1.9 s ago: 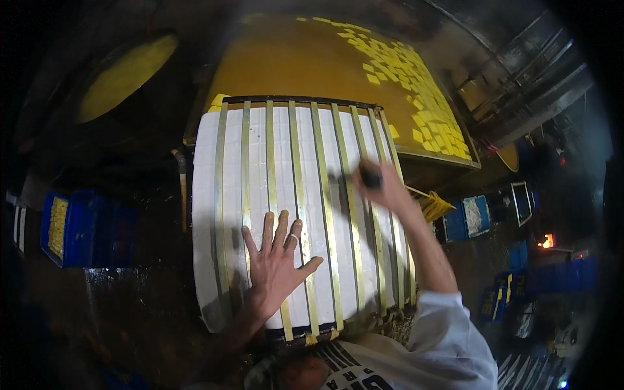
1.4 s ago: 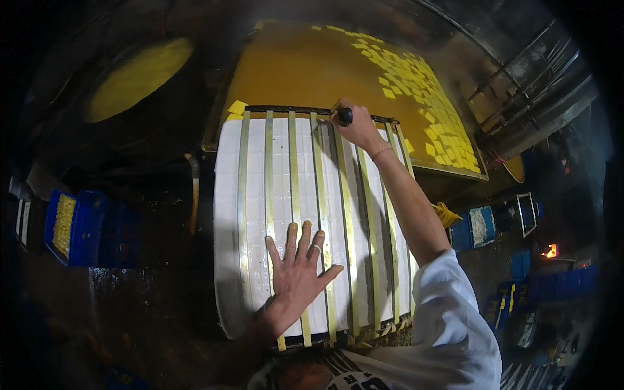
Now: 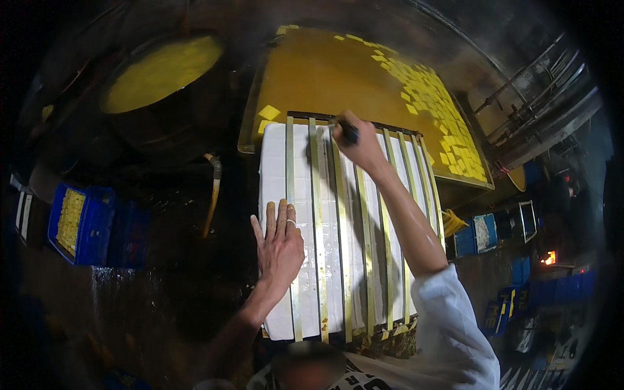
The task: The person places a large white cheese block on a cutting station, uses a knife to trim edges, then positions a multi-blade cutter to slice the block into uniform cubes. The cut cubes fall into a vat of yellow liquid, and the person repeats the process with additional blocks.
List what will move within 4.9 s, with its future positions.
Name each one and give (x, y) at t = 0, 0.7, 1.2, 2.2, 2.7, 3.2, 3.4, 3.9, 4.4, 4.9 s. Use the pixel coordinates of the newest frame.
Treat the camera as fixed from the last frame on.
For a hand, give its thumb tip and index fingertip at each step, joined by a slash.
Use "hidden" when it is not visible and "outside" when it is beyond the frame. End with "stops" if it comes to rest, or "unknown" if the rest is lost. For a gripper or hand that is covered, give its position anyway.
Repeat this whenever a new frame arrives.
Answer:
black-handled knife: (345, 131) (321, 136) (337, 328) (312, 367) (417, 279) (426, 286) (446, 244) (400, 138) (403, 147) (395, 149)
slatted metal cutting guide: (361, 226) (343, 224) (341, 227) (357, 291) (385, 251) (379, 227) (388, 209) (367, 208) (362, 207) (348, 216)
left hand: (288, 233)/(281, 210) (291, 234)/(283, 212) (294, 229)/(285, 207) (276, 349)/(244, 320) (268, 327)/(267, 318) (263, 338)/(259, 332) (322, 359)/(312, 355) (388, 302)/(378, 313) (391, 306)/(382, 319) (388, 307)/(379, 321)
right hand: (331, 139)/(338, 134) (312, 144)/(320, 140) (328, 329)/(334, 322) (318, 365)/(323, 361) (416, 286)/(420, 275) (424, 293)/(422, 281) (445, 255)/(442, 241) (401, 147)/(390, 136) (407, 155)/(399, 154) (402, 159)/(390, 155)

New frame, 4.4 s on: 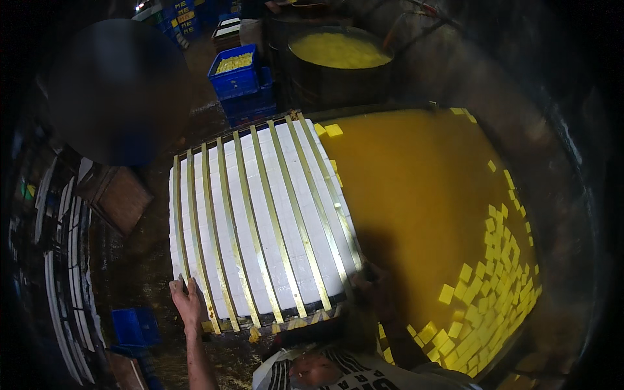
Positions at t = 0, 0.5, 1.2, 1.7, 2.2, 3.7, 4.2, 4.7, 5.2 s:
black-handled knife: (367, 271) (365, 266) (378, 262) (420, 245) (290, 107) (262, 119) (234, 180) (255, 306) (219, 231)
slatted metal cutting guide: (255, 222) (255, 222) (260, 224) (256, 223) (258, 223) (262, 217) (239, 221) (250, 221) (233, 222)
left hand: (190, 281)/(182, 277) (190, 278)/(180, 272) (209, 323)/(212, 321) (184, 316)/(182, 317) (259, 244)/(243, 216) (258, 239)/(246, 214) (247, 239)/(232, 214) (251, 236)/(239, 214) (196, 231)/(189, 216)
right hand: (356, 278)/(357, 270) (352, 276)/(355, 264) (363, 269)/(371, 274) (440, 225)/(431, 211) (285, 110)/(291, 104) (248, 128)/(254, 117) (225, 188)/(231, 180) (252, 303)/(255, 299) (216, 234)/(225, 227)

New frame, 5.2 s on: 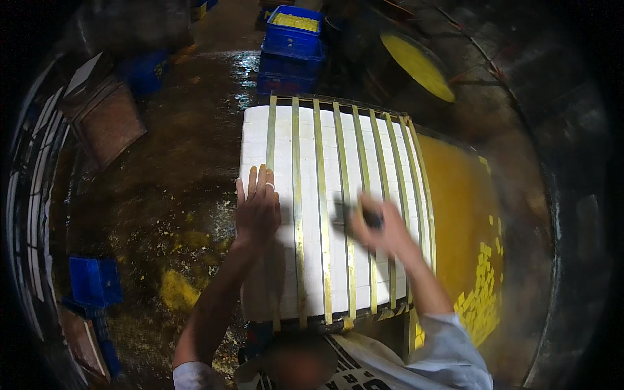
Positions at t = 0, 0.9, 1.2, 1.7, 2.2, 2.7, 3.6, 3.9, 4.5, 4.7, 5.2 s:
black-handled knife: (359, 215) (356, 302) (324, 97) (311, 247) (280, 198) (307, 375) hidden hidden hidden hidden hidden
slatted metal cutting guide: (356, 207) (360, 208) (364, 210) (346, 203) (341, 213) (344, 245) (362, 194) (377, 205) (312, 347) (299, 334) hidden
left hand: (278, 195)/(274, 173) (289, 195)/(284, 173) (299, 200)/(294, 176) (287, 197)/(280, 173) (293, 241)/(264, 205) (271, 282)/(258, 238) (326, 114)/(320, 97) (338, 107)/(335, 112) (254, 361)/(275, 354) (234, 338)/(255, 332) (200, 191)/(206, 182)
right hand: (360, 219)/(364, 214) (346, 300)/(346, 294) (316, 100)/(326, 92) (305, 252)/(310, 247) (273, 205)/(285, 197) (299, 372)/(302, 367) (334, 340)/(332, 333) (320, 377)/(324, 368) (299, 354)/(311, 360) (290, 341)/(301, 346) (288, 341)/(292, 335)

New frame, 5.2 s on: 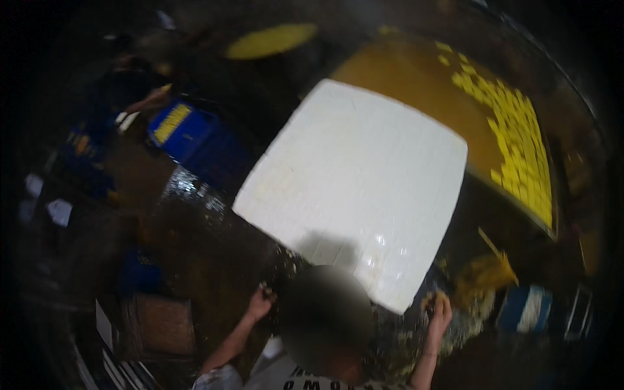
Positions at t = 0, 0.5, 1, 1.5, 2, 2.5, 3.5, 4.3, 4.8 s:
white cheese slab: (359, 190) (359, 190) (356, 188) (366, 179) (417, 130) (430, 123) (454, 94) (424, 72) (395, 55)
yellow-stained wooden board: hidden hidden hidden (317, 251) (390, 179) (415, 160) (459, 101) (397, 55) (421, 45)
small white cheese piece: hidden (410, 310) (417, 272) (422, 259) (470, 180) (484, 163) (472, 89) hidden hidden
left hand: (273, 295)/(268, 286) (230, 254)/(232, 245) (235, 198)/(246, 199) (252, 183)/(268, 183) (314, 124)/(325, 124) (342, 104)/(352, 112) (315, 162)/(303, 155) (313, 162)/(301, 155) (352, 124)/(339, 106)
right hand: (437, 296)/(434, 289) (410, 305)/(422, 303) (418, 306)/(415, 300) (414, 294)/(414, 281) (473, 217)/(475, 209) (490, 194)/(489, 187) (481, 70)/(482, 76) (388, 70)/(389, 55) (441, 41)/(432, 21)

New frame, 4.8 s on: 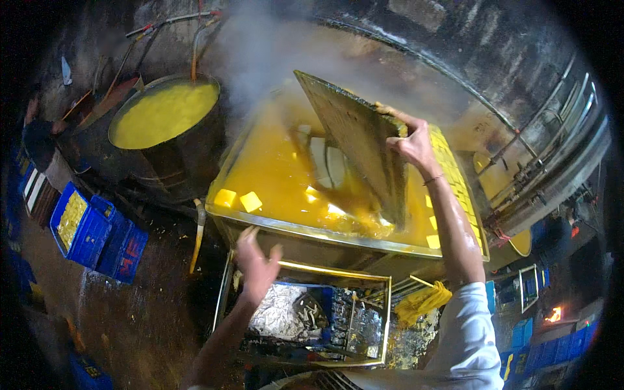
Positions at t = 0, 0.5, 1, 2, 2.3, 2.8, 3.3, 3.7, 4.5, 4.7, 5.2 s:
yellow-stained wooden board: (363, 146) (360, 349) (300, 382) outside hidden hidden hidden hidden hidden hidden hidden
left hand: (278, 247)/(258, 228) (322, 312)/(356, 301) outside unknown
right hand: (389, 141)/(380, 111) outside (397, 370)/(408, 359) outside outside unknown

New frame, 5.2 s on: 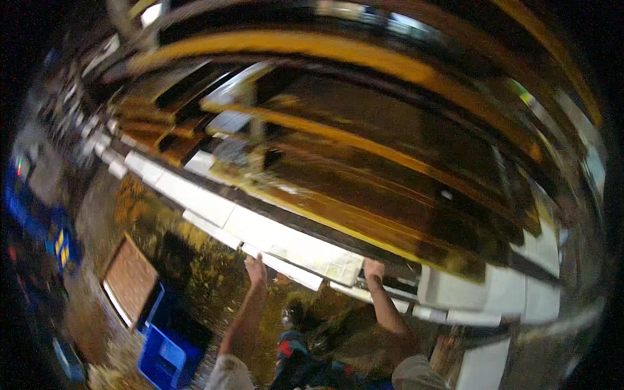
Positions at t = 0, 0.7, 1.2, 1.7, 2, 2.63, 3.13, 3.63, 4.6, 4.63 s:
white cheese slab: (300, 244) (311, 241) (320, 231) (313, 238) (311, 271) (242, 310) (202, 293) (162, 321) outside outside
left hand: (260, 253)/(251, 251) (248, 239)/(234, 250) (281, 195)/(273, 199) (276, 202)/(272, 202) (256, 251)/(253, 253) (195, 349)/(200, 348) (203, 356)/(207, 366) outside outside outside
right hand: (360, 260)/(367, 244) (386, 250)/(390, 237) (400, 241)/(406, 233) (400, 243)/(405, 238) (392, 259)/(393, 255) (285, 218)/(279, 222) (173, 203)/(171, 216) (102, 260)/(104, 271) outside outside

